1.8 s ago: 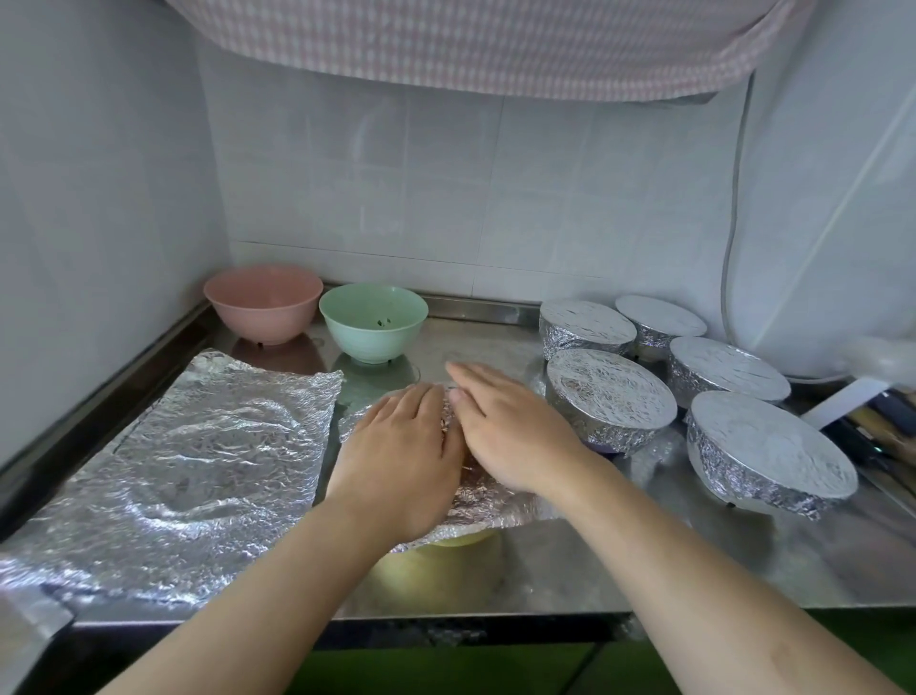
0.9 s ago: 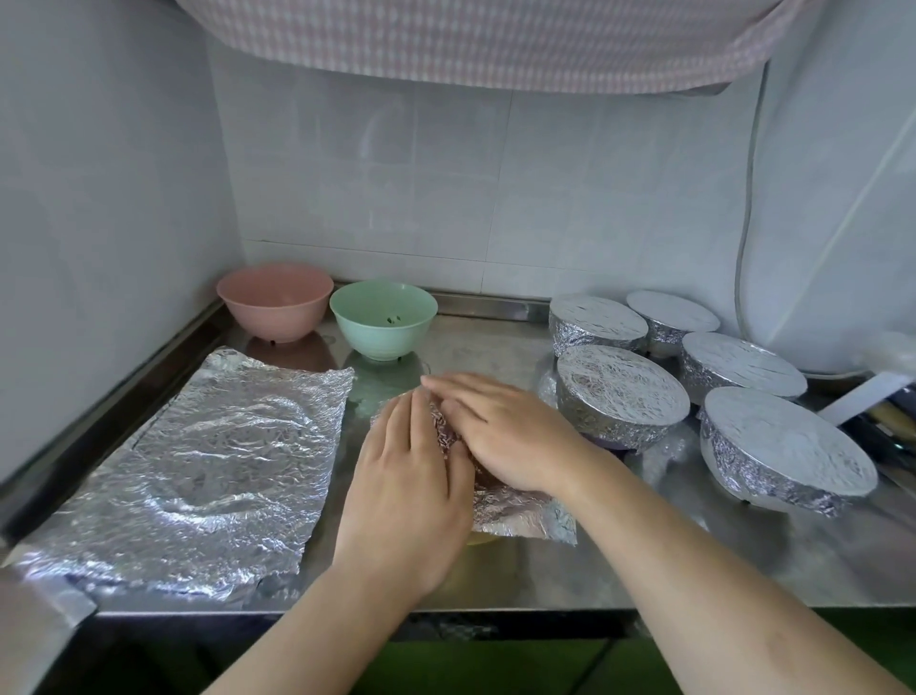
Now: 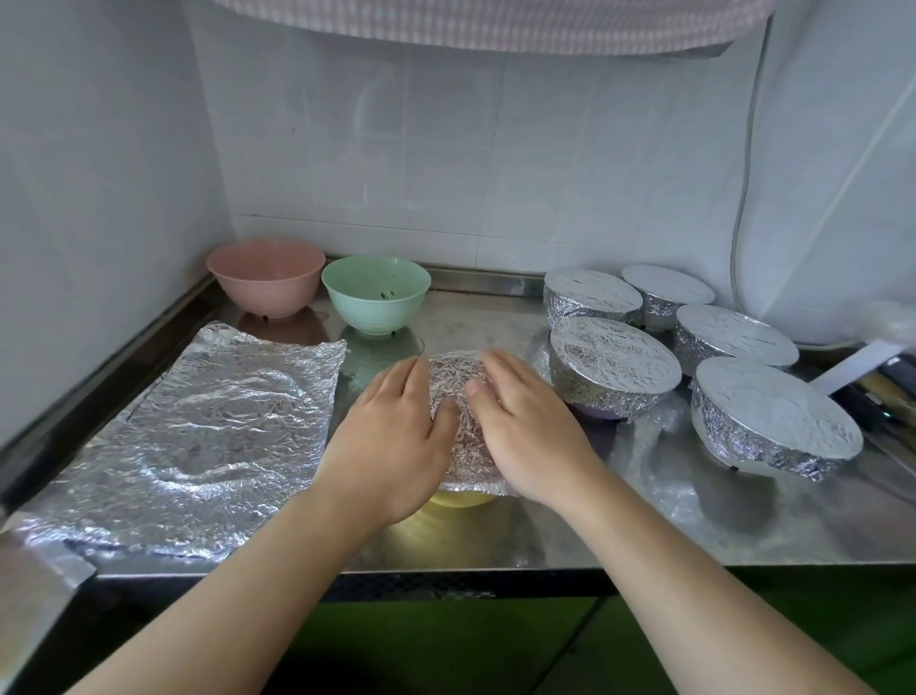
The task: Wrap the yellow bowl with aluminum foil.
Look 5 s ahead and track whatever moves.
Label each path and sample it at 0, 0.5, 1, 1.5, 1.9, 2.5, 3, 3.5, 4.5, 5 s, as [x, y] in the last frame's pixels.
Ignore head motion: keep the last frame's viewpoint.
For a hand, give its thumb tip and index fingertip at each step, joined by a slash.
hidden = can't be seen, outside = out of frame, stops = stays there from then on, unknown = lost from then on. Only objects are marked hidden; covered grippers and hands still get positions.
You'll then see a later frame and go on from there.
aluminum foil sheet: [465, 421] [468, 411] [464, 417] [459, 419] [462, 416] [461, 414] [468, 423] [461, 427] [471, 428] [462, 440]
left hand: [448, 397]/[422, 359] [481, 482]/[424, 347] [469, 505]/[421, 351] [461, 508]/[422, 344] [469, 493]/[420, 351] [483, 419]/[443, 336] [471, 398]/[452, 370] [448, 353]/[441, 383] [453, 372]/[447, 378] [484, 369]/[475, 393]
right hand: [470, 379]/[480, 347] [470, 495]/[497, 359] [471, 495]/[502, 357] [484, 468]/[504, 358] [476, 486]/[504, 361] [471, 485]/[505, 360] [489, 364]/[478, 367] [484, 359]/[470, 363] [525, 387]/[504, 390] [527, 401]/[508, 400]

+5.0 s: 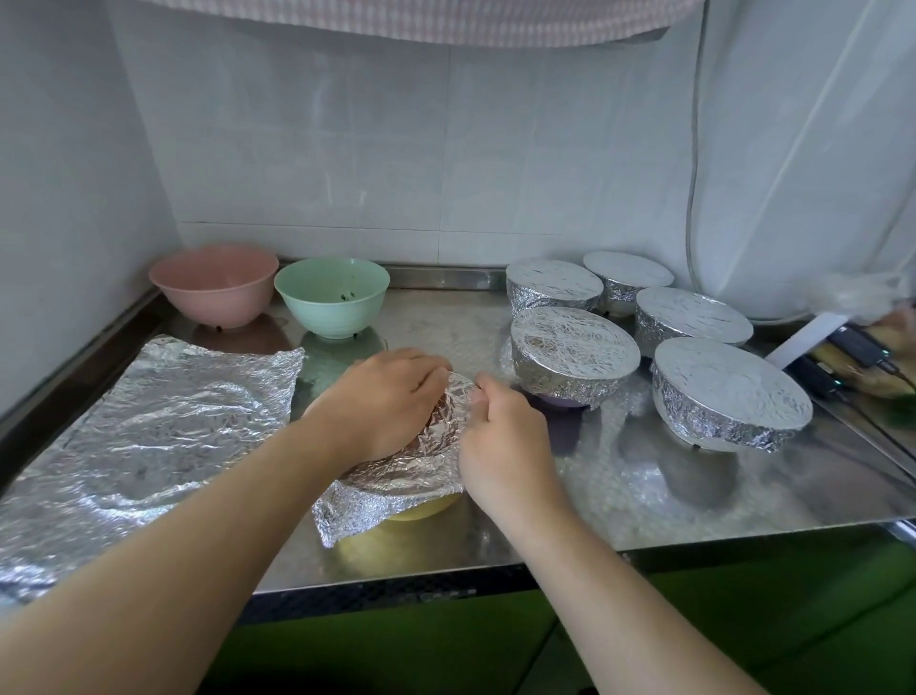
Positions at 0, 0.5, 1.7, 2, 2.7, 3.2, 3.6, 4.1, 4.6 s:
yellow bowl: [425, 506] [456, 491] hidden hidden hidden hidden hidden hidden hidden
left hand: [439, 366]/[435, 391] [433, 360]/[446, 351] [386, 377]/[417, 377] [387, 377]/[415, 380] [380, 388]/[397, 365] [428, 502]/[364, 378] [427, 557]/[361, 373] [442, 552]/[362, 372] [443, 552]/[362, 370]
right hand: [484, 396]/[467, 395] [477, 379]/[445, 376] [495, 396]/[501, 409] [499, 403]/[488, 417] [466, 374]/[480, 394] [469, 377]/[470, 402] [444, 522]/[476, 371] [447, 551]/[477, 375] [449, 536]/[477, 379]

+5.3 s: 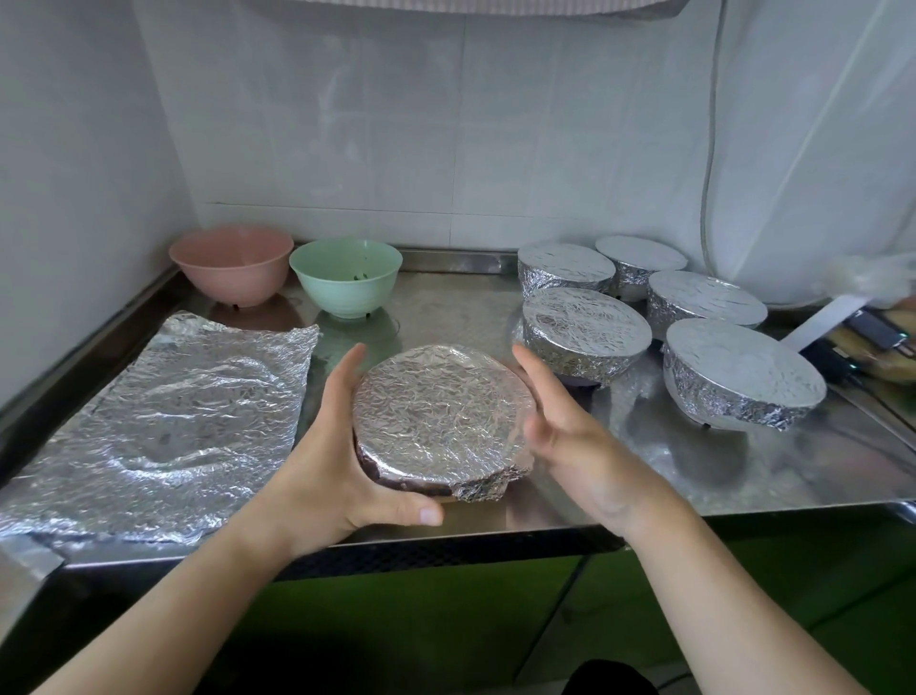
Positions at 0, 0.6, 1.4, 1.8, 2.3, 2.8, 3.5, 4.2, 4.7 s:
aluminum foil sheet: [441, 418] [442, 415] [445, 412] [448, 411] [456, 414] stops
left hand: [436, 521]/[361, 340] [471, 514]/[381, 337] [466, 507]/[372, 337] [466, 509]/[375, 336] [524, 486]/[456, 318] [520, 485]/[457, 329] [515, 483]/[450, 335] stops
right hand: [502, 424]/[505, 347] [526, 371]/[485, 369] [488, 487]/[538, 454] [497, 480]/[530, 455] [509, 480]/[524, 500] [510, 483]/[544, 453] [497, 484]/[520, 464] [516, 476]/[516, 485] [502, 469]/[521, 468]

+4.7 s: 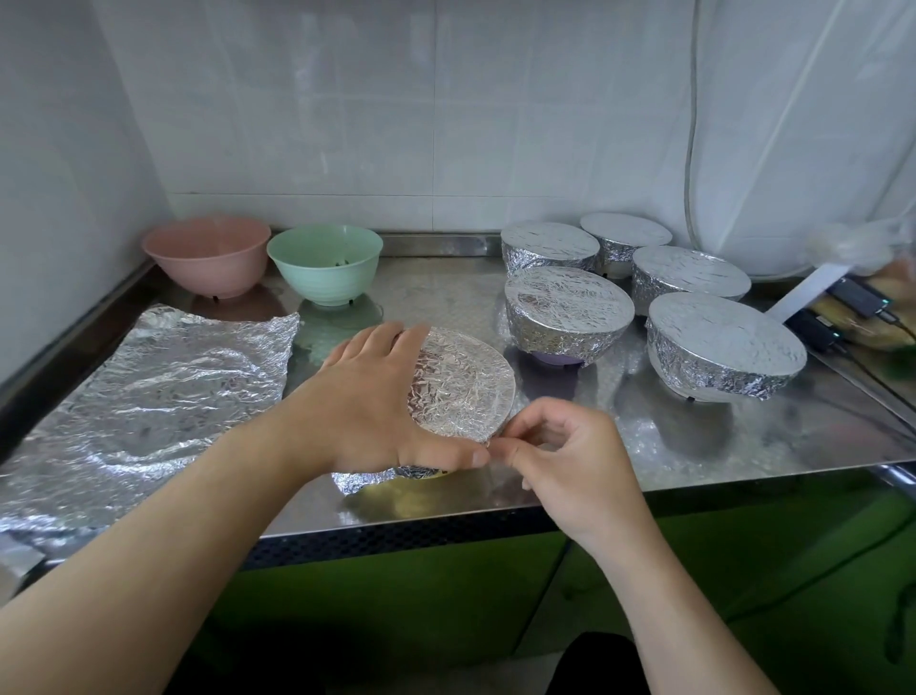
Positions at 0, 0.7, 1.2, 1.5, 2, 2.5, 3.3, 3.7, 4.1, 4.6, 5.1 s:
yellow bowl: [434, 474] [432, 473] [430, 465] [427, 457] [434, 456] [431, 462] [432, 464] [430, 464] [432, 464] stops
aluminum foil sheet: [437, 394] [434, 394] [424, 394] [419, 390] [420, 391] [411, 392] stops
left hand: [491, 466]/[435, 319] [496, 457]/[434, 314] [404, 321]/[391, 310] [358, 332]/[366, 315] [339, 354]/[378, 342] [416, 477]/[351, 376] [386, 471]/[344, 445] [365, 453]/[355, 468] [376, 446]/[363, 453] [390, 454]/[374, 474] [383, 405]/[390, 476]
right hand: [482, 449]/[501, 447] [475, 452]/[518, 418] [491, 341]/[474, 347] [483, 344]/[470, 339] [418, 324]/[414, 313] [407, 329]/[411, 311] [404, 336]/[411, 318] stops

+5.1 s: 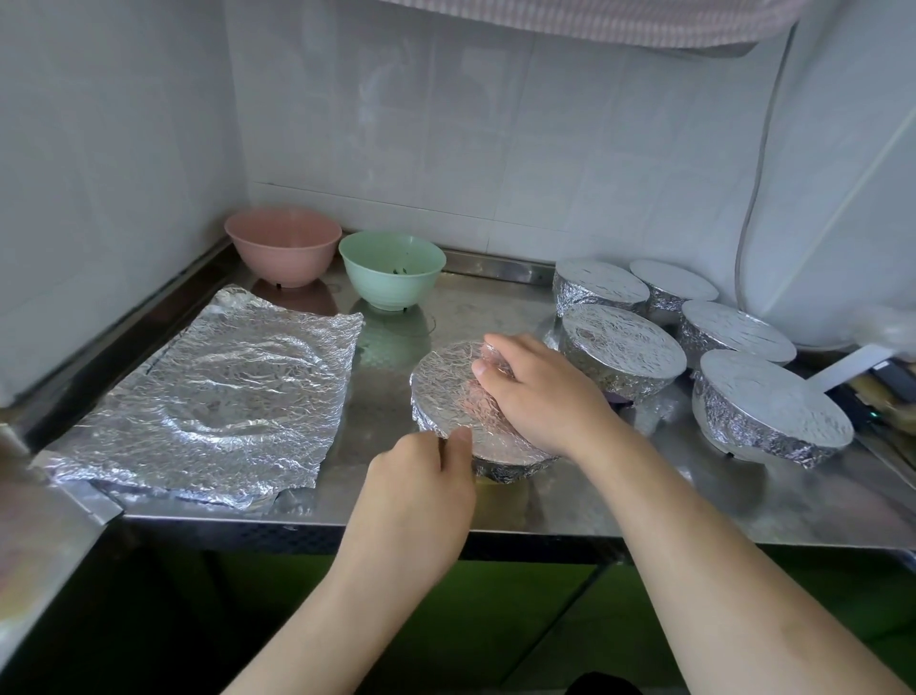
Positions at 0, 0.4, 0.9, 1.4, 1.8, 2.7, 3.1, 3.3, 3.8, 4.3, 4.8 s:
yellow bowl: [490, 477] [485, 475] [490, 474] [490, 476] [481, 478] [498, 473] [497, 472] [500, 473] [508, 471] [506, 463] [505, 464]
aluminum foil sheet: [478, 406] [478, 403] [486, 404] [498, 404] [490, 406] [494, 401] [493, 401] [495, 401] [504, 402] stops
left hand: [466, 417]/[460, 485] [439, 388]/[428, 459] [448, 366]/[433, 337] [455, 345]/[446, 323] [476, 324]/[494, 338] [433, 363]/[441, 338] [451, 354]/[423, 337] [430, 363]/[433, 344] [484, 362]/[433, 339] [481, 353]/[438, 330] [465, 347]/[449, 336]
right hand: [477, 360]/[482, 337] [481, 358]/[482, 339] [494, 351]/[486, 337] [562, 354]/[547, 364] [550, 354]/[529, 350] [558, 369]/[545, 372] [551, 354]/[539, 372] [557, 360]/[542, 381] [570, 358]/[551, 350] [553, 341]/[543, 329] [562, 345]/[553, 374]

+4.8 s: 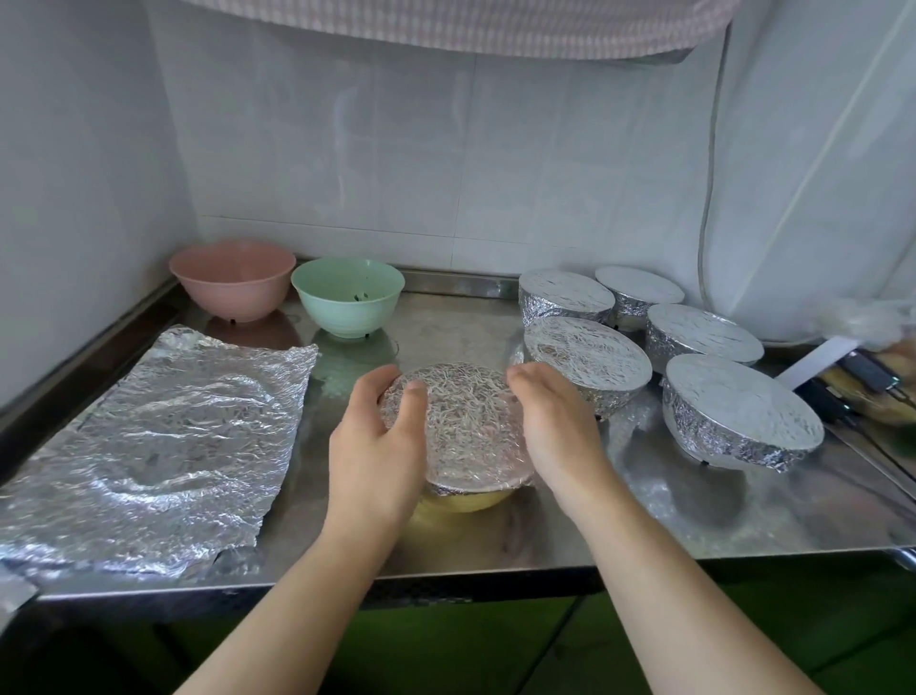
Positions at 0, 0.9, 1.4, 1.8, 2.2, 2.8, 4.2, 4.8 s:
left hand: [411, 378]/[397, 366] [387, 398]/[404, 376] [388, 407]/[406, 382] [459, 383]/[437, 387] [427, 386]/[438, 415] [453, 362]/[445, 345] [388, 390]/[413, 364] [388, 404]/[392, 378]
right hand: [516, 366]/[510, 397] [553, 380]/[517, 367] [537, 394]/[517, 376] [496, 360]/[492, 398] [488, 391]/[491, 375] [499, 402]/[513, 363] [533, 380]/[512, 388] [547, 396]/[540, 404]

